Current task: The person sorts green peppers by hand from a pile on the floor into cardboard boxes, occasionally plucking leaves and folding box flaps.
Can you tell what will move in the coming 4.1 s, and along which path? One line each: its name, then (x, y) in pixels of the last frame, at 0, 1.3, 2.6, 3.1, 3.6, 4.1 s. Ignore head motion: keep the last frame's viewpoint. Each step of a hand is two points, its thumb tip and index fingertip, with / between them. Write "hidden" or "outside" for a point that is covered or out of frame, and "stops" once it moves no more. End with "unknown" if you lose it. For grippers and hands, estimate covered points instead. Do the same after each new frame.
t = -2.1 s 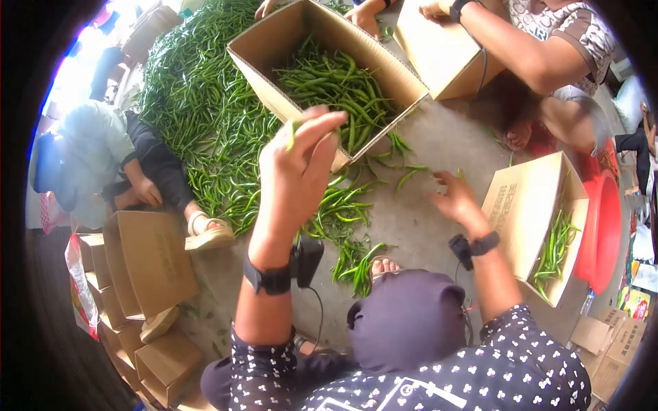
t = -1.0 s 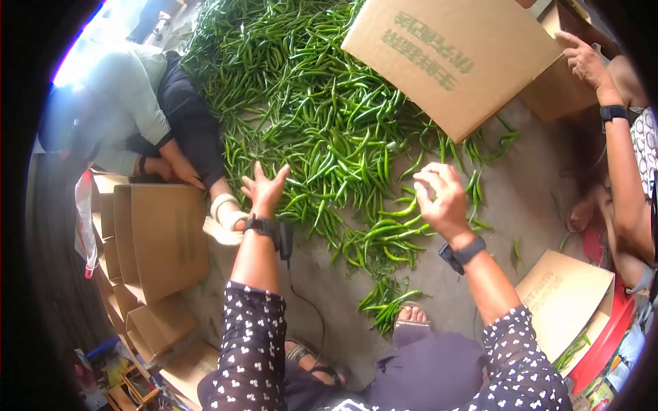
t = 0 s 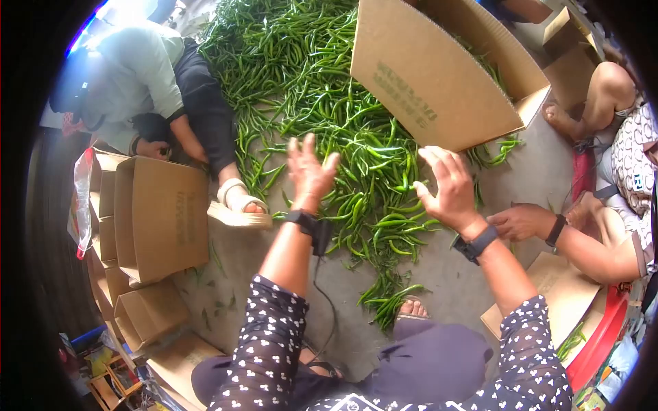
open cardboard box with green print: (183, 365) (183, 365) (183, 365) (182, 372) (143, 401) (173, 205)
left hand: (336, 156)/(308, 133) (387, 206)/(372, 173) (149, 357)/(132, 355) (195, 385)/(195, 383) outside (138, 361)/(123, 330)
right hand: (422, 180)/(428, 148) (379, 211)/(391, 171) (490, 70)/(477, 49) (501, 72)/(495, 55) (467, 99)/(481, 59) (450, 226)/(472, 203)

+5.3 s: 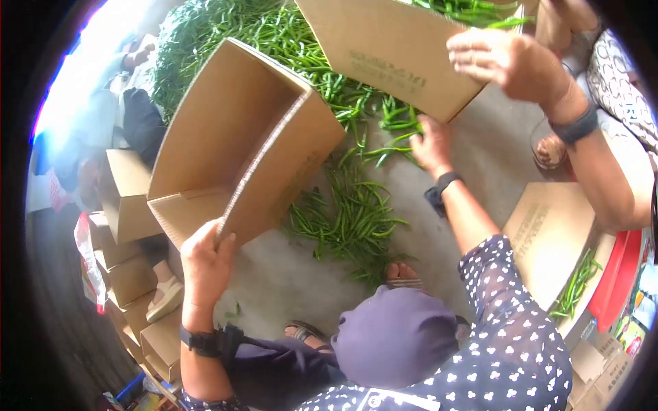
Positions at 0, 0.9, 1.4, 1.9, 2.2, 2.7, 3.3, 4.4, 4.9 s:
open cardboard box with green print: (242, 149) (214, 84) (476, 132) (434, 154) stops
handful of green peppers: hidden hidden hidden hidden hidden hidden (316, 212) (306, 137) (509, 129)
left hand: (230, 237)/(229, 221) (115, 202)/(115, 196) (356, 134)/(375, 126) (309, 227)/(329, 203) (348, 297)/(358, 301) (324, 238)/(339, 232) (298, 236)/(298, 189) (310, 171)/(304, 137) (465, 98)/(509, 55)
right hand: (410, 136)/(414, 121) (323, 137)/(334, 110) (410, 214)/(425, 190) (402, 253)/(411, 206) (405, 237)/(421, 211) (359, 186)/(367, 164) (323, 193)/(342, 156) (304, 153)/(313, 130) (530, 100)/(537, 75)

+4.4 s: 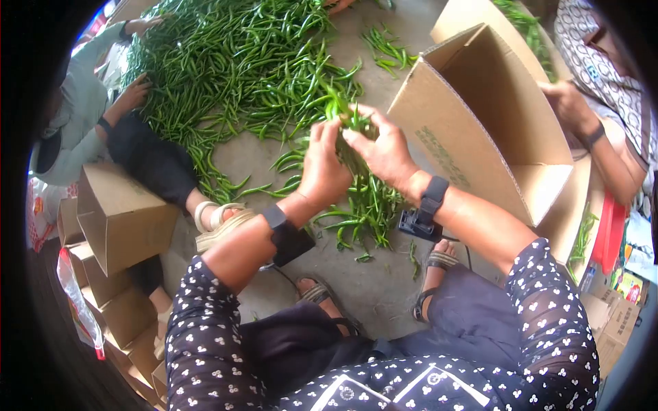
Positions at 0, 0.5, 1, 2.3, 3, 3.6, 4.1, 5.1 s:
handful of green peppers: (347, 118) (547, 110) hidden hidden hidden hidden hidden hidden
handful of green peppers: hidden hidden hidden hidden hidden hidden (368, 147) (483, 96)
left hand: (350, 154)/(345, 117) (521, 85)/(554, 59) (378, 246)/(384, 243) (321, 205)/(336, 181) (310, 235)/(345, 218) (317, 209)/(332, 202) (377, 163)/(376, 135) (361, 141)/(363, 119)
right hand: (347, 134)/(352, 111) (559, 90)/(561, 71) (415, 218)/(413, 208) (415, 195)/(409, 188) (402, 211)/(397, 206) (404, 199)/(400, 190) (359, 151)/(349, 138) (489, 61)/(480, 47)

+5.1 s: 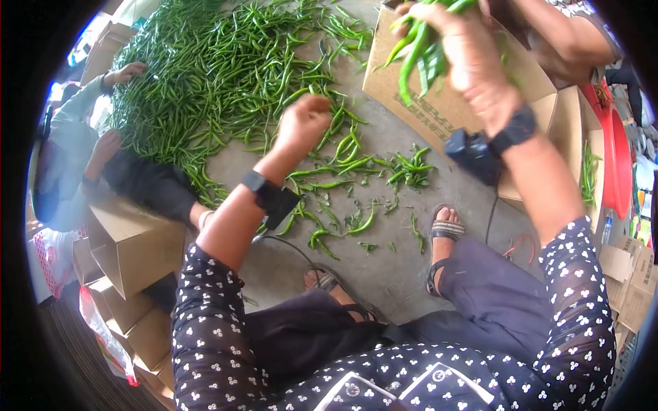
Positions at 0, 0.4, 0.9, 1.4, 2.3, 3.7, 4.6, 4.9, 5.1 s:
open cardboard box with green print: (452, 87) (452, 87) (464, 74) (466, 82) stops
handful of green peppers: (427, 46) (499, 70) hidden hidden hidden hidden hidden hidden hidden
handful of green peppers: hidden hidden hidden hidden (366, 114) (364, 112) (382, 100) (506, 3) (481, 67)
left hand: (332, 123)/(331, 103) (354, 170)/(368, 149) (355, 153)/(364, 142) (386, 132)/(391, 126) (356, 118)/(357, 115) (367, 123)/(356, 116) (395, 105)/(400, 109) (517, 13)/(505, 4) (478, 37)/(463, 12)
right hand: (418, 11)/(411, 2) (507, 59)/(507, 33) (464, 140)/(462, 124) (434, 173)/(425, 156) (422, 155)/(422, 146) (421, 192)/(424, 186) (398, 122)/(389, 125) (510, 35)/(499, 34) (535, 74)/(540, 58)

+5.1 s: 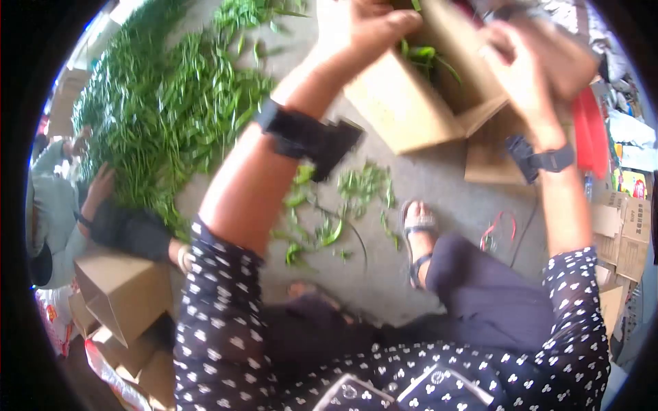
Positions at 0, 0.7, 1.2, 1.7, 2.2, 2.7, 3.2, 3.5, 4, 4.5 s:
large bunch of green peppers: hidden hidden hidden hidden (245, 129) (239, 128) outside (454, 12) hidden hidden
left hand: (412, 23)/outside (326, 228)/(325, 218) (298, 217)/(299, 207) (237, 222)/(228, 216) (224, 149)/(207, 150) (242, 137)/(231, 138) outside (483, 1)/outside (297, 150)/(292, 134) (306, 193)/(308, 182)
right hand: (483, 49)/(486, 31) (380, 227)/(381, 226) (340, 155)/(318, 142) (301, 114)/(297, 107) (252, 92)/(258, 78) (248, 133)/(253, 123) outside outside (315, 171)/(300, 150) (364, 140)/(360, 132)

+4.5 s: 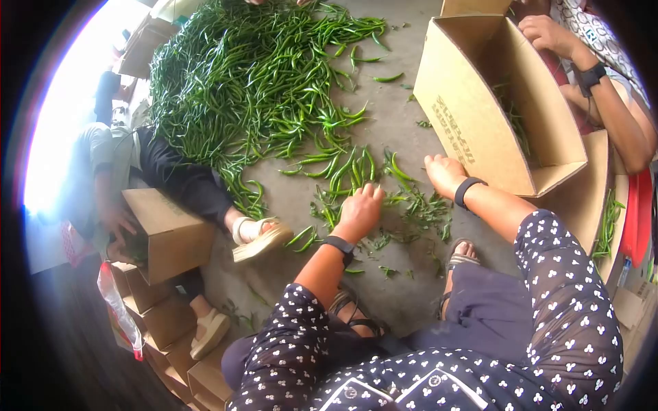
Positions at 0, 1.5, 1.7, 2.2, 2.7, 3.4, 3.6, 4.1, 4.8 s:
handful of green peppers: hidden (356, 156) (354, 148) (528, 42) hidden hidden hidden hidden hidden
small bunch of green peppers: hidden hidden hidden hidden hidden (337, 187) (323, 180) (305, 187) (322, 210)
few green peppers: hidden hidden hidden hidden hidden (363, 186) (361, 188) (368, 199) (360, 202)
left hand: (372, 205)/(376, 196) (358, 164)/(355, 152) (359, 152)/(360, 141) (538, 60)/(518, 34) (338, 152)/(332, 148) (344, 192)/(335, 188) (334, 185)/(327, 183) (314, 188)/(307, 191) (329, 212)/(320, 211)
right hand: (436, 172)/(434, 163) (363, 158)/(358, 157) (360, 142)/(353, 145) (537, 46)/(522, 24) (391, 202)/(380, 187) (378, 198)/(373, 190) (379, 196)/(377, 190) (376, 203)/(372, 195) (369, 206)/(365, 198)

